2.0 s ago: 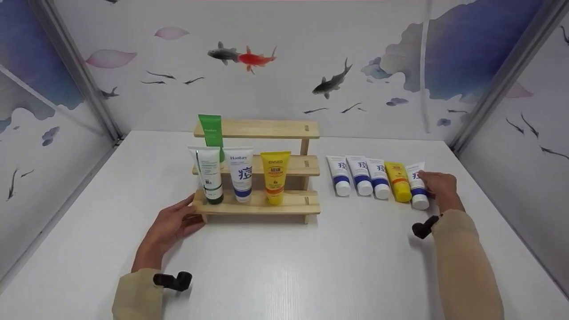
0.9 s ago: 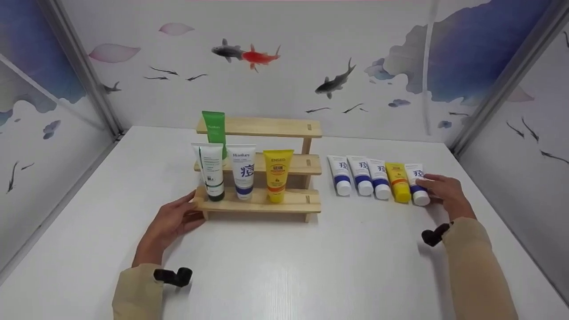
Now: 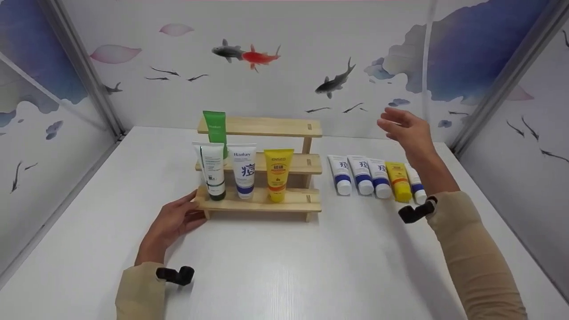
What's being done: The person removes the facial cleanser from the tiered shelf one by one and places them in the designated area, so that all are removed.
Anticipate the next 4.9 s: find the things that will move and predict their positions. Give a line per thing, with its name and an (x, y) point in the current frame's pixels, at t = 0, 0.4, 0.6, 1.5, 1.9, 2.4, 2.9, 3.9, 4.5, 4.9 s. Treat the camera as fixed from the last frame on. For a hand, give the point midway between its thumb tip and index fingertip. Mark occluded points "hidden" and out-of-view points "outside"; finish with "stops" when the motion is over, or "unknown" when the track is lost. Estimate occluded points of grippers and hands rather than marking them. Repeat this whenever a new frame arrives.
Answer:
green cleanser tube: (217, 134) (217, 134) (217, 134) (217, 134) (217, 134) (217, 135) (238, 124) (315, 129) (339, 166) (343, 182)
right hand: (386, 116) (338, 102) (314, 102) (239, 119) (229, 121) (226, 123) (249, 109) (328, 108) (350, 144) (353, 160)

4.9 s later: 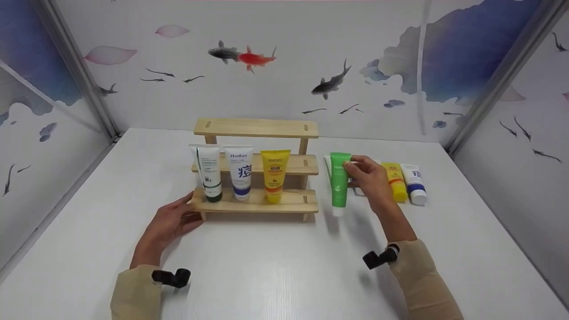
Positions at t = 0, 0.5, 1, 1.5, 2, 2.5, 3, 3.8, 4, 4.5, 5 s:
green cleanser tube: (340, 183) (344, 197) (344, 211) (345, 215) stops
yellow cleanser tube: (275, 176) (275, 176) (275, 176) (275, 176) (275, 176) (275, 176) (275, 176) (275, 176) (275, 176) (299, 170) (342, 173)
right hand: (349, 160) (353, 176) (351, 190) (352, 196) (353, 195) (338, 179) (309, 168) (283, 172) (283, 173) (305, 166) (346, 169)

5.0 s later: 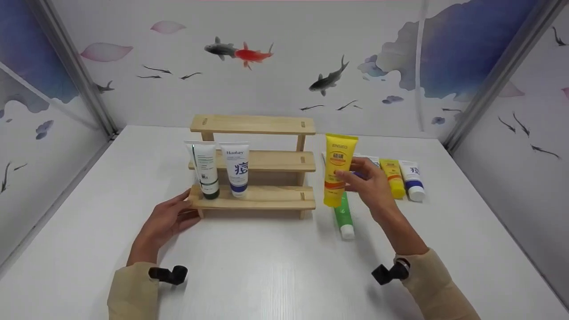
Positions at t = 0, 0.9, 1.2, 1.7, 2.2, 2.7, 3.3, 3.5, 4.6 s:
yellow cleanser tube: (338, 170) (372, 189) (373, 198) (366, 207) (364, 211) stops
right hand: (342, 166) (376, 180) (380, 188) (372, 196) (370, 199) (370, 199) (354, 169) (339, 161) (257, 163)

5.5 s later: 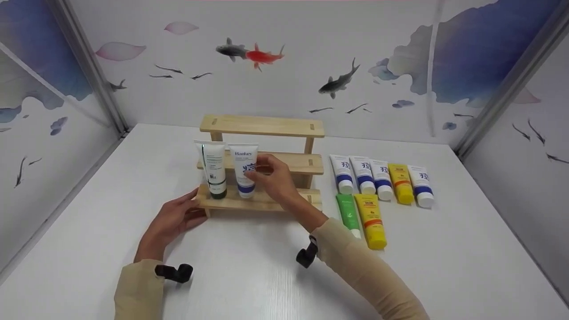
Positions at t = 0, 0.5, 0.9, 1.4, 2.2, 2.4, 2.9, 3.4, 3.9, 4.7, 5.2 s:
white and blue cleanser tube: (244, 171) (261, 179) (291, 177) (333, 186) (393, 195) (399, 194) (409, 204) (402, 218) (395, 226) stops
right hand: (253, 167) (269, 174) (297, 170) (342, 172) (406, 175) (413, 174) (417, 181) (408, 197) (402, 208) (401, 212) (405, 201)

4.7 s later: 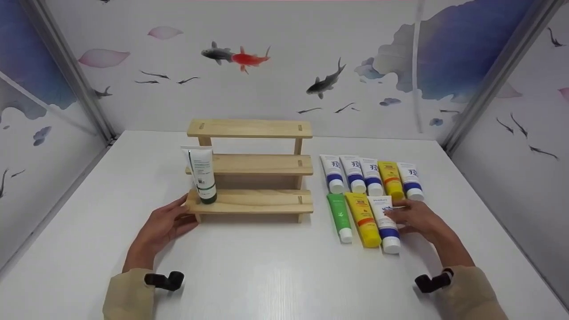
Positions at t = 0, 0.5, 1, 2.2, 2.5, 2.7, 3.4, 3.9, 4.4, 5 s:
white tube with dark green cap: (202, 175) (202, 175) (202, 175) (202, 175) (202, 175) (202, 175) (203, 175) (212, 178) (246, 170) (322, 167)
right hand: (391, 209) (395, 198) (373, 167) (246, 164) (231, 166) (223, 169) (208, 169) (214, 168) (252, 159) (330, 151)

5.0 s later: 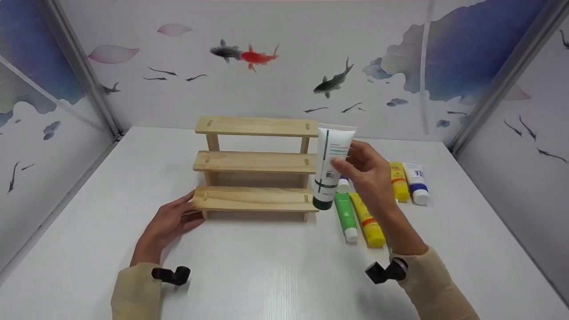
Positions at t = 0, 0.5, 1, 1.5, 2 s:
white tube with dark green cap: (330, 166) (404, 176) (428, 204) (420, 222) (419, 228)
right hand: (339, 150) (418, 158) (436, 184) (427, 200) (424, 208)

